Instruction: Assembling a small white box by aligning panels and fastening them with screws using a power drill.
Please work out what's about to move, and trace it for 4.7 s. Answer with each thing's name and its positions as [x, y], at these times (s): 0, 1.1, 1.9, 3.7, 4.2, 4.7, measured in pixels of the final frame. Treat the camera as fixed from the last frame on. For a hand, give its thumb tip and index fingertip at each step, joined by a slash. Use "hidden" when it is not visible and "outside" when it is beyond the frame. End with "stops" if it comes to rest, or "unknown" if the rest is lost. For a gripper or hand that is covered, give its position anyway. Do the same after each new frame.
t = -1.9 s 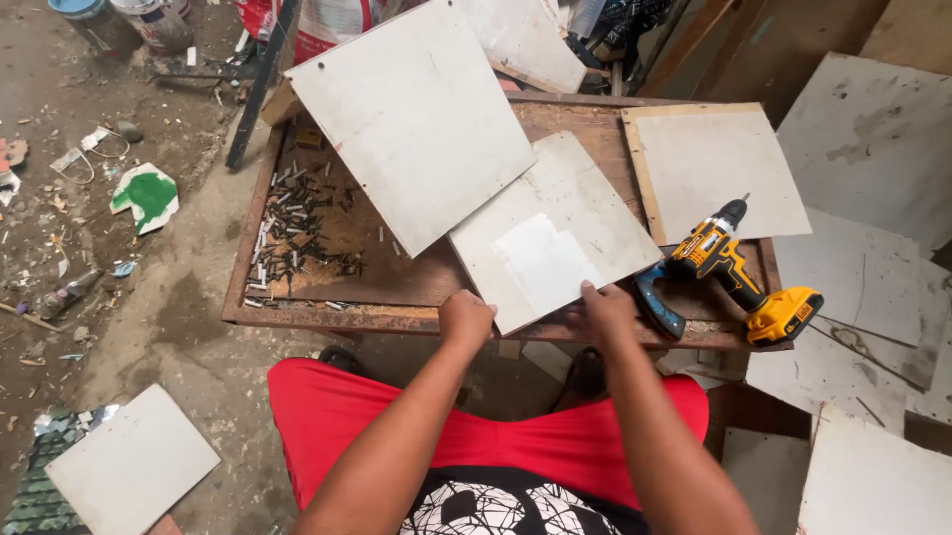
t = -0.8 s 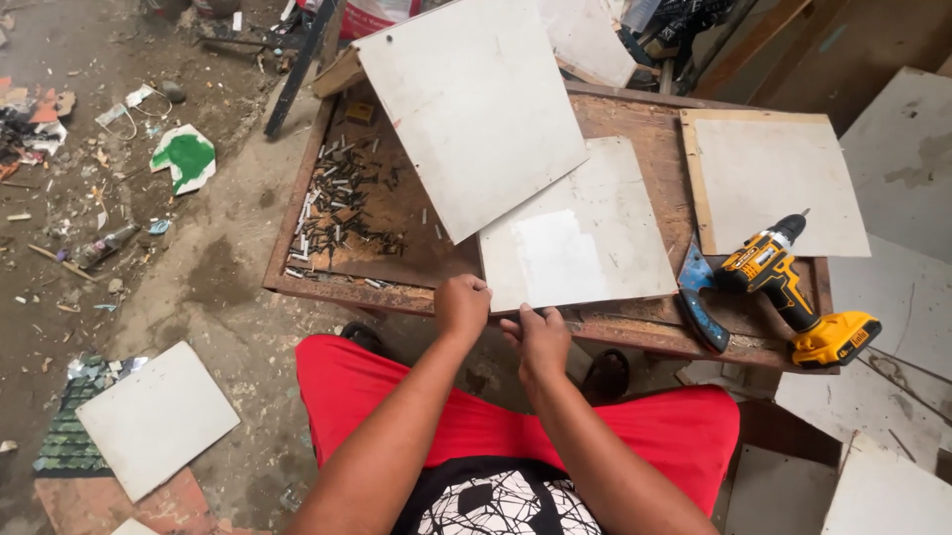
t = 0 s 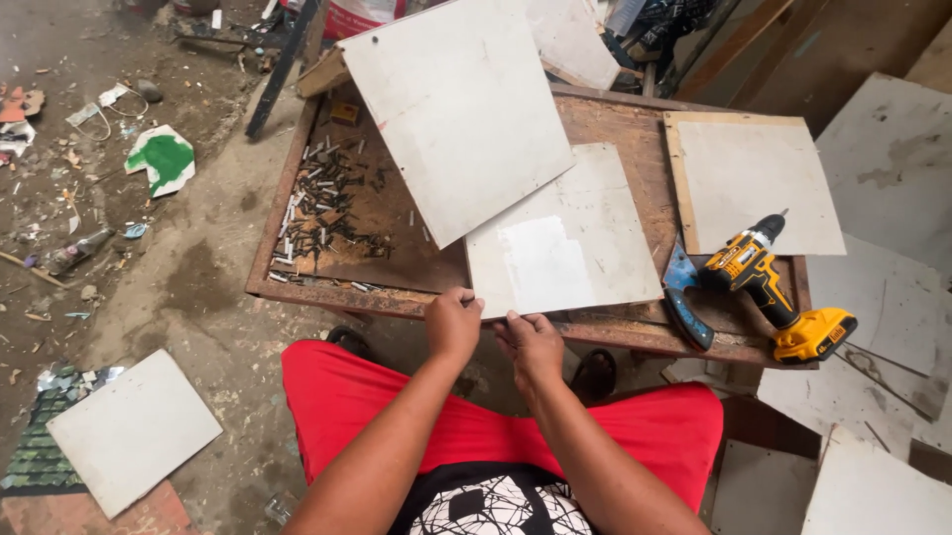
left hand: [478, 300]/[473, 296] [317, 254]/[316, 251] [453, 279]/[454, 285] [491, 294]/[489, 305] [489, 289]/[486, 300] [496, 290]/[498, 293]
right hand: [510, 312]/[515, 318] [487, 353]/[480, 316] [496, 366]/[486, 320] [816, 332]/[805, 288] unknown

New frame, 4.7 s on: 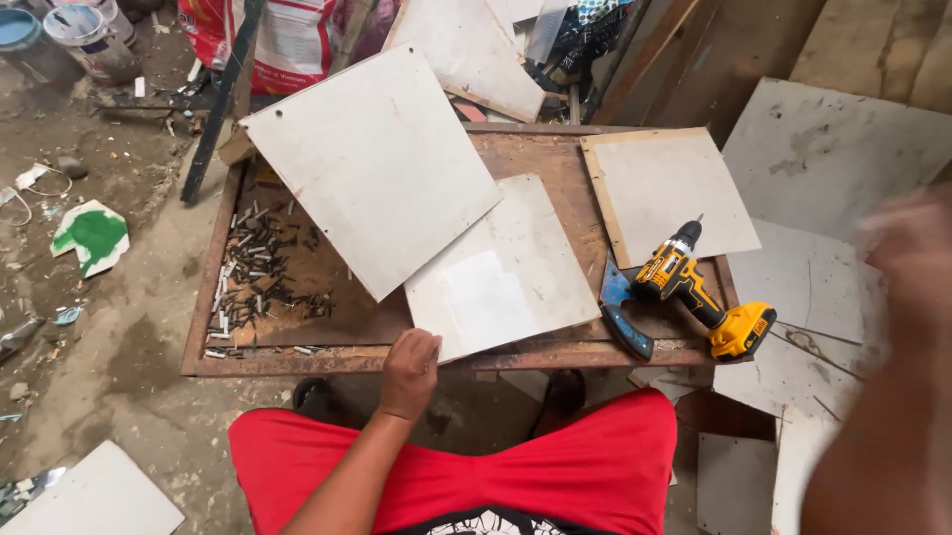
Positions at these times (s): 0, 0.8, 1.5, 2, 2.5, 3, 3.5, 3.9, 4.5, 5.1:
yellow and black cordless drill: [690, 290] [706, 310] [519, 346] [513, 334] [489, 315] stops
left hand: [435, 341]/[438, 345] [434, 345]/[437, 344] [434, 347]/[432, 325] [436, 347]/[433, 331] [432, 350]/[425, 327] [438, 357]/[408, 320] stops
right hand: [869, 240]/[871, 220] [674, 303]/[685, 310] [490, 361]/[515, 377] [486, 355]/[498, 354] [481, 339]/[466, 323] [482, 334]/[468, 330] stops

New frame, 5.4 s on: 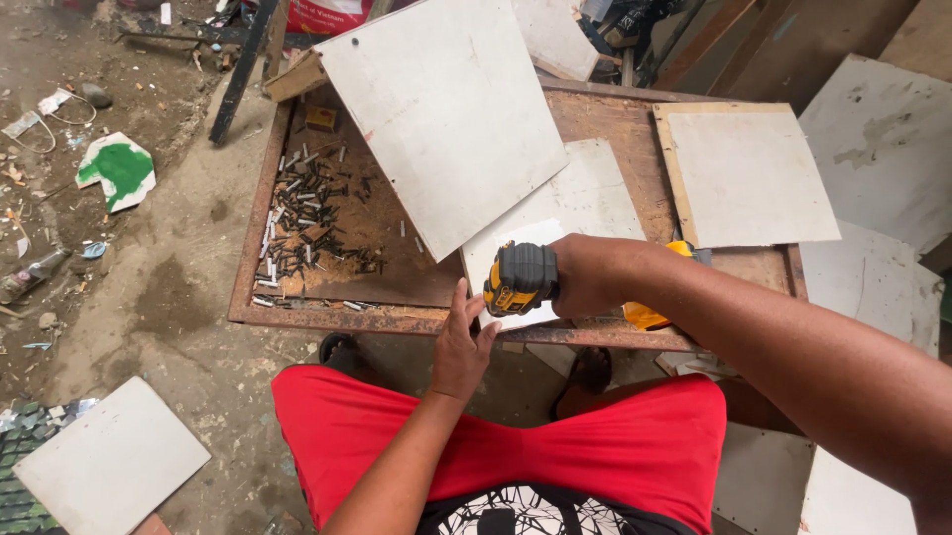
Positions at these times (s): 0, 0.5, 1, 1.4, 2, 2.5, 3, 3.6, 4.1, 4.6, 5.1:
yellow and black cordless drill: [571, 282] [570, 285] [558, 278] [558, 279] [575, 296] [575, 284] [548, 265] [556, 272] [556, 273] [791, 261] [776, 304]
left hand: [497, 323]/[461, 281] [497, 323]/[459, 281] [497, 322]/[458, 282] [497, 324]/[458, 283] [498, 319]/[462, 277] [495, 321]/[465, 277] [543, 287]/[491, 255] [539, 287]/[491, 263] [494, 324]/[465, 274] [486, 332]/[490, 315] [569, 329]/[572, 276]
right hand: [570, 301]/[553, 301] [570, 303]/[546, 303] [569, 299]/[541, 301] [569, 297]/[539, 299] [571, 314]/[553, 306] [570, 317]/[555, 291] [544, 298]/[529, 287] [547, 302]/[529, 288] [555, 313]/[543, 290] [749, 263]/[762, 203] [747, 306]/[772, 264]

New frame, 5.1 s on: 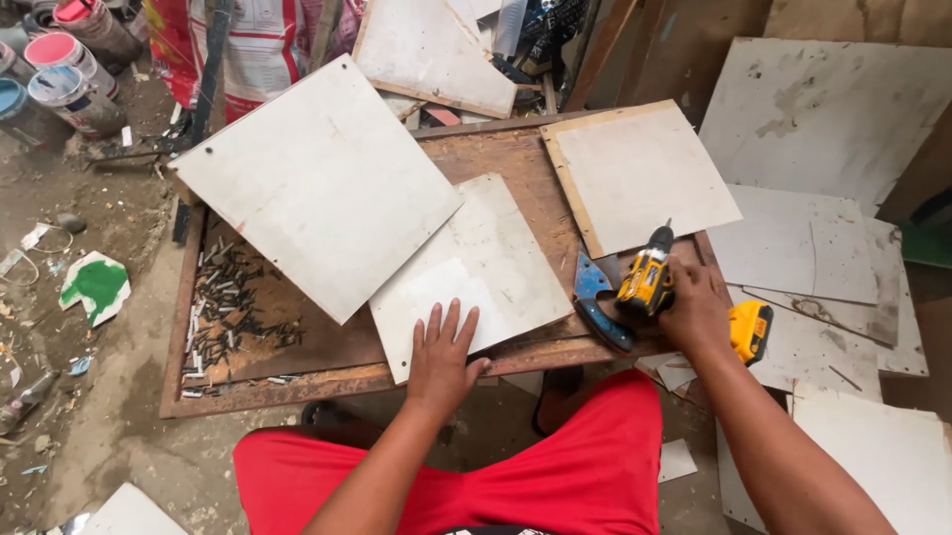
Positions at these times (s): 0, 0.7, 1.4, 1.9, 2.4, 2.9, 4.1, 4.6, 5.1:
yellow and black cordless drill: [681, 297] [677, 304] [677, 304] [677, 304] [675, 300] [720, 321] [673, 297] [659, 292] [636, 277]
small dark screw: hidden hidden hidden hidden [310, 349] [530, 298] [561, 297] [554, 302] [552, 301]
left hand: [486, 362]/[476, 311] [477, 353]/[478, 308] [440, 365]/[422, 336] [286, 352]/[278, 338] [319, 346]/[318, 345] [547, 298]/[547, 295] [558, 303]/[560, 292] [557, 304]/[560, 278] [555, 302]/[558, 275]
right hand: [662, 303]/[673, 258] [550, 310]/[566, 300] [564, 324]/[566, 302] [597, 391]/[592, 371] [661, 317]/[678, 271] [674, 320]/[682, 327] [631, 313]/[640, 291] [621, 312]/[625, 284] [608, 293]/[607, 281]

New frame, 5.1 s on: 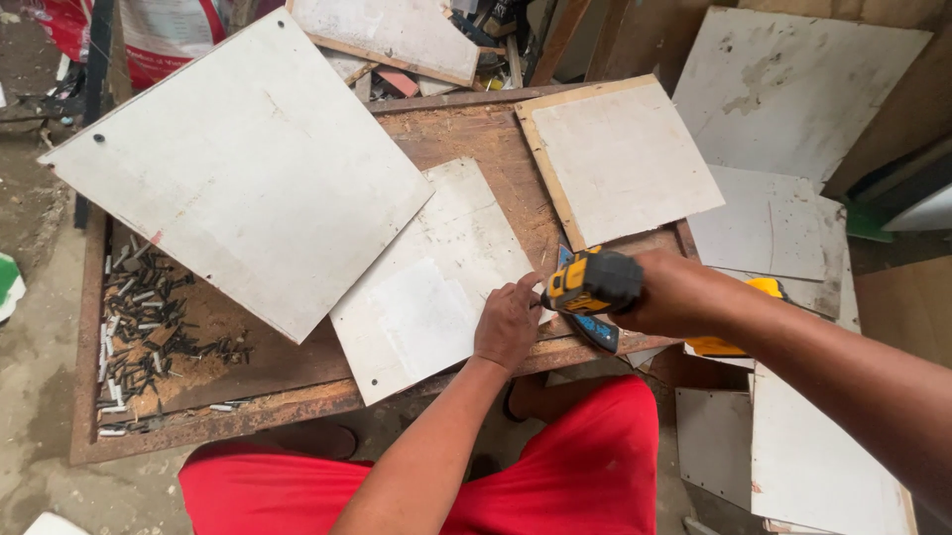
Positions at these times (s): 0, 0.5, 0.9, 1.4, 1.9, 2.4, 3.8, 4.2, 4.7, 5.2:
yellow and black cordless drill: [640, 294] [632, 289] [629, 292] [625, 289] [623, 289] [621, 289] [615, 285] [669, 258] [656, 269] [652, 278]
L-shaped assembly of white panels: [250, 171] [250, 171] [250, 171] [250, 171] [250, 171] [250, 171] [250, 171] [250, 171] [250, 171] [264, 187]
left hand: [537, 305]/[541, 277] [538, 309]/[539, 276] [538, 310]/[538, 272] [535, 308]/[539, 270] [536, 310]/[539, 270] [541, 321]/[531, 264] [537, 319]/[525, 263] [543, 321]/[529, 271] [505, 376]/[508, 348] [264, 259]/[241, 280]
right hand: [610, 313]/[605, 297] [612, 302]/[603, 294] [612, 304]/[602, 296] [613, 301]/[602, 302] [611, 304]/[599, 304] [605, 302]/[589, 301] [613, 301]/[600, 304] [647, 290]/[644, 264] [646, 288]/[642, 226] [519, 293]/[543, 271]

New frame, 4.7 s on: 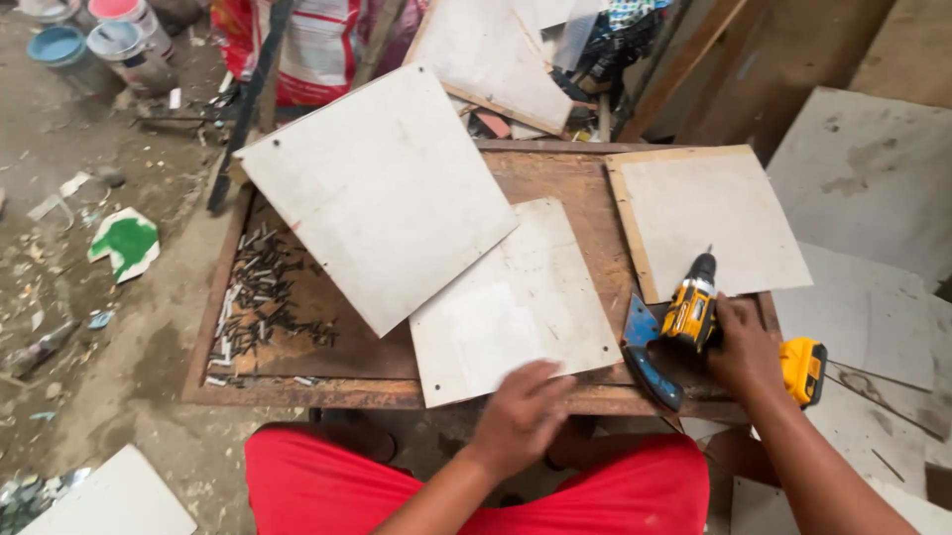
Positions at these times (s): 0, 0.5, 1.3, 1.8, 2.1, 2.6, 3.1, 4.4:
small white panel with paint patch and wooden battens: [513, 305] [505, 309] [518, 312] [644, 307] [588, 292] [550, 303] [518, 340] [599, 346]
L-shaped assembly of white panels: [379, 195] [373, 205] [405, 38] [474, 99] [493, 166] [505, 174] [499, 195] [459, 105]
left hand: [561, 408]/[569, 381] [367, 261]/[341, 277] [285, 25]/[278, 48] [356, 113]/[401, 104] [381, 175]/[376, 182] [414, 206]/[403, 203] [433, 216]/[420, 210] [374, 110]/[380, 77]
right hand: [715, 352]/[718, 289] [582, 334]/[608, 317] [634, 322]/[631, 323] [519, 380]/[501, 342] [491, 358]/[470, 334] [477, 331]/[454, 329] [464, 394]/[553, 334] [540, 379]/[555, 375]

